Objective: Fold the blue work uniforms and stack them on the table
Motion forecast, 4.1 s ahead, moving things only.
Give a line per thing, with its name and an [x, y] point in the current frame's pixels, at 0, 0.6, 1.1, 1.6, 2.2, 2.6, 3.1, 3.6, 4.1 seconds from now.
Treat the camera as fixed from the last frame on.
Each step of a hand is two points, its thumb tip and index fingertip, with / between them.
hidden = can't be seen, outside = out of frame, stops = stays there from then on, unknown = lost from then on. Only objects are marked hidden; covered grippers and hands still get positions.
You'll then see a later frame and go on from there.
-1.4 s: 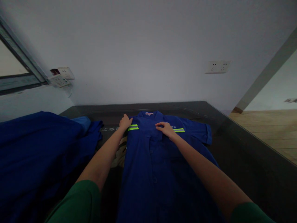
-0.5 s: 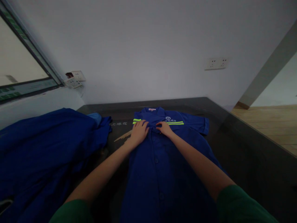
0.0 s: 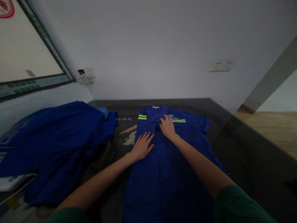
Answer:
blue work shirt with neon stripes: [163, 154] [166, 160] [165, 162] [164, 161] [164, 161] [165, 162] [165, 160] [165, 162] [165, 157]
left hand: [154, 145]/[154, 135] outside/[156, 204] outside/[143, 214] outside/[136, 216] outside/[155, 217] outside/[157, 218] [152, 208]/[158, 181] [153, 206]/[158, 182] [151, 204]/[158, 181]
right hand: [160, 125]/[158, 120] [151, 138]/[150, 132] [151, 137]/[149, 135] [151, 140]/[147, 137] [154, 136]/[149, 133] [155, 137]/[152, 133] [138, 144]/[140, 135] [139, 141]/[141, 133] [151, 133]/[152, 127]

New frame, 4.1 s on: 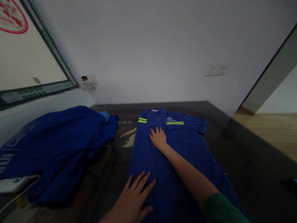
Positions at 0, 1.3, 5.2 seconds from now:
blue work shirt with neon stripes: [164, 158] [163, 150] [155, 164]
left hand: [150, 203]/[157, 181] [146, 116]/[145, 113] [146, 121]/[145, 119]
right hand: [150, 135]/[152, 129] [165, 122]/[164, 118] unknown

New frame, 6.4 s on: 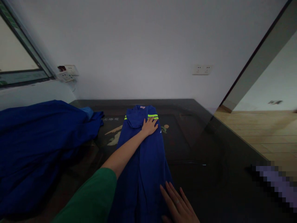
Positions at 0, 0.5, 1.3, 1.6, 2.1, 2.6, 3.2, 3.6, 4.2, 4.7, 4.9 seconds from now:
blue work shirt with neon stripes: [141, 155] [140, 155] [139, 157] [139, 157] [138, 157] [139, 158] [139, 157] [139, 157] [140, 156] [141, 151] [142, 148]
left hand: [158, 124]/[158, 119] outside/[152, 207] outside/[150, 215] [146, 221]/[144, 215] outside/[147, 217] outside/[166, 214] outside/[175, 222] outside outside [131, 116]/[130, 112] [133, 115]/[131, 114]
right hand: [163, 211]/[159, 189] [172, 163]/[169, 163] [161, 150]/[163, 153] [167, 151]/[167, 155] [164, 149]/[165, 151] [161, 144]/[164, 147] [159, 135]/[163, 136] [159, 131]/[160, 133] [153, 132]/[157, 126] [149, 112]/[151, 108] [147, 112]/[148, 109]

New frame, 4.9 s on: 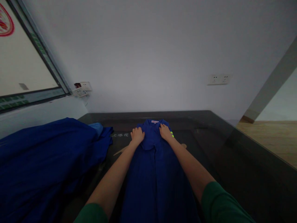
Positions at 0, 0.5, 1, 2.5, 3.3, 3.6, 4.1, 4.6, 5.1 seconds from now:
blue work shirt with neon stripes: [156, 173] [155, 175] [156, 176] [157, 173] [156, 175] [156, 176] [155, 174] [156, 177] [155, 189]
left hand: [144, 132]/[141, 130] [139, 130]/[139, 128] [145, 132]/[145, 130] [148, 128]/[148, 127] [144, 128]/[143, 127] [151, 129]/[153, 128] [158, 138]/[158, 132] [154, 146]/[152, 138] [150, 160]/[152, 154]
right hand: [160, 128]/[160, 124] [158, 128]/[160, 125] [164, 129]/[166, 126] [169, 125]/[172, 125] [159, 129]/[163, 125] [159, 128]/[162, 124] [159, 134]/[160, 130] [157, 144]/[156, 139] [156, 151]/[156, 145]

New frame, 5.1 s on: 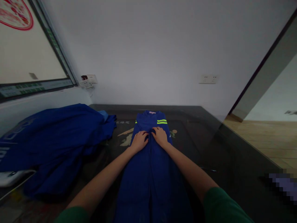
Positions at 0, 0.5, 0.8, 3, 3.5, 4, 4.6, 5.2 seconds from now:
blue work shirt with neon stripes: [150, 158] [151, 165] [151, 165] [156, 168] [157, 167] [156, 168] stops
left hand: [147, 138]/[149, 134] [144, 160]/[149, 153] outside/[142, 214] [142, 137]/[142, 134] [141, 134]/[141, 131] unknown
right hand: [153, 132]/[152, 128] [158, 151]/[153, 143] outside/[171, 212] [164, 136]/[164, 134] [169, 134]/[170, 130] [167, 137]/[168, 132] [168, 135]/[168, 130] [134, 144]/[132, 138]

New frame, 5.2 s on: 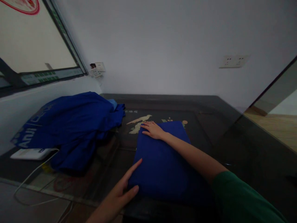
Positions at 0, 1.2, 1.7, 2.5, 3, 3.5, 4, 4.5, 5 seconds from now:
left hand: [137, 186]/[139, 161] [150, 133]/[148, 125] unknown
right hand: [142, 132]/[140, 127] [176, 130]/[178, 123] [182, 124]/[180, 125] [180, 127]/[180, 122] [178, 127]/[178, 120] [172, 133]/[172, 125] [167, 171]/[164, 156] [163, 178]/[161, 160] [165, 181]/[162, 163]

